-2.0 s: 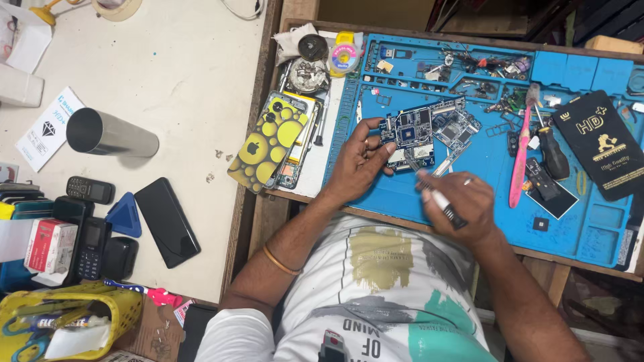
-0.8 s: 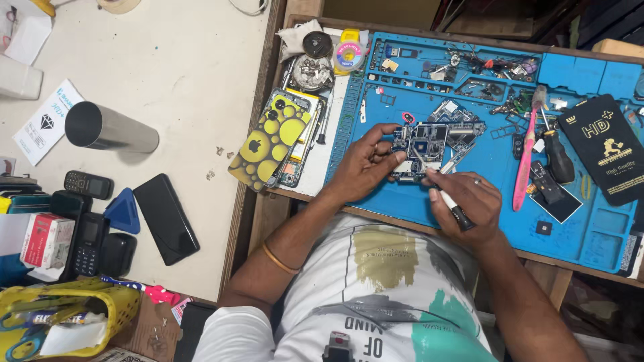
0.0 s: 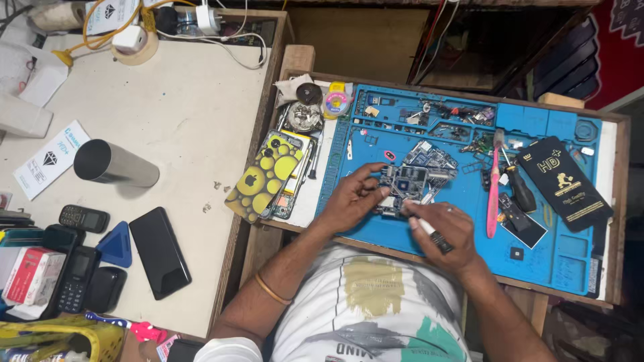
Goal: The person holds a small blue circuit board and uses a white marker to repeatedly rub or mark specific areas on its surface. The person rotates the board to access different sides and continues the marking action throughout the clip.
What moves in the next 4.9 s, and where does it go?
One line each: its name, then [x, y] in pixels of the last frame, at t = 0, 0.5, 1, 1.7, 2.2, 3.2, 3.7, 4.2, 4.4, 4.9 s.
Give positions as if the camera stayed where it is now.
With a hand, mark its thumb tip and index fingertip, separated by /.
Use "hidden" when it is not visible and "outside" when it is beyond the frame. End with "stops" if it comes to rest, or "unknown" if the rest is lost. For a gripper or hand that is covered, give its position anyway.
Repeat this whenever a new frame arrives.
small blue circuit board: [408, 187] [401, 178] [397, 171] [393, 168] [391, 167] [396, 171] [401, 177] [404, 179] [405, 178] [398, 177]
white and black pen-like screwdriver: [424, 223] [421, 220] [430, 217] [434, 216] [433, 219] [452, 204] [454, 200] [469, 200] [486, 193] [468, 202]
left hand: [387, 192]/[390, 168] [381, 185]/[380, 161] [379, 180]/[375, 159] [376, 180]/[369, 159] [373, 179]/[366, 157] [376, 182]/[372, 161] [381, 186]/[379, 163] [384, 187]/[383, 166] [385, 188]/[384, 165] [380, 182]/[378, 159]
right hand: [414, 221]/[408, 202] [413, 222]/[406, 202] [419, 216]/[413, 196] [422, 211]/[420, 192] [422, 215]/[419, 197] [441, 200]/[440, 182] [445, 196]/[443, 179] [464, 195]/[457, 181] [485, 186]/[475, 176] [461, 194]/[458, 179]

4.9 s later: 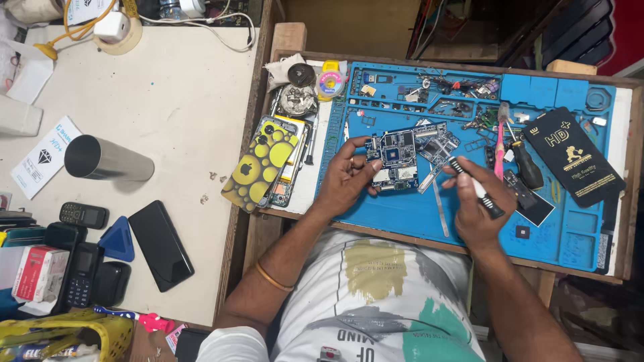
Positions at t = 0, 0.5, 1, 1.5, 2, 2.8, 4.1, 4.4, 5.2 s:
small blue circuit board: [397, 158] [400, 158] [395, 158] [408, 173] [406, 173] [395, 168] stops
white and black pen-like screwdriver: [471, 182] [468, 176] [500, 168] [471, 178] [469, 175] [463, 174] [472, 179] stops
left hand: [378, 164]/[376, 140] [378, 165]/[375, 141] [374, 160]/[373, 135] [387, 172]/[390, 146] [388, 172]/[391, 142] [380, 157]/[389, 132] stops
right hand: [463, 174]/[461, 158] [460, 171]/[455, 156] [488, 159]/[482, 145] [455, 166]/[438, 168] [448, 168]/[438, 167] [440, 177]/[445, 154] [446, 174]/[456, 160] stops

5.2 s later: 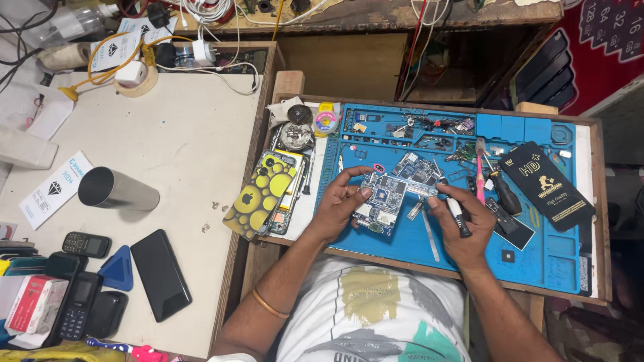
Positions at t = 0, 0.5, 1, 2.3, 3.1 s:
small blue circuit board: [385, 200] [387, 203] [387, 201] [394, 206] [399, 202]
left hand: [371, 189]/[374, 170] [371, 194]/[375, 174] [372, 194]/[375, 172] [381, 243]/[379, 179] [388, 236]/[382, 172]

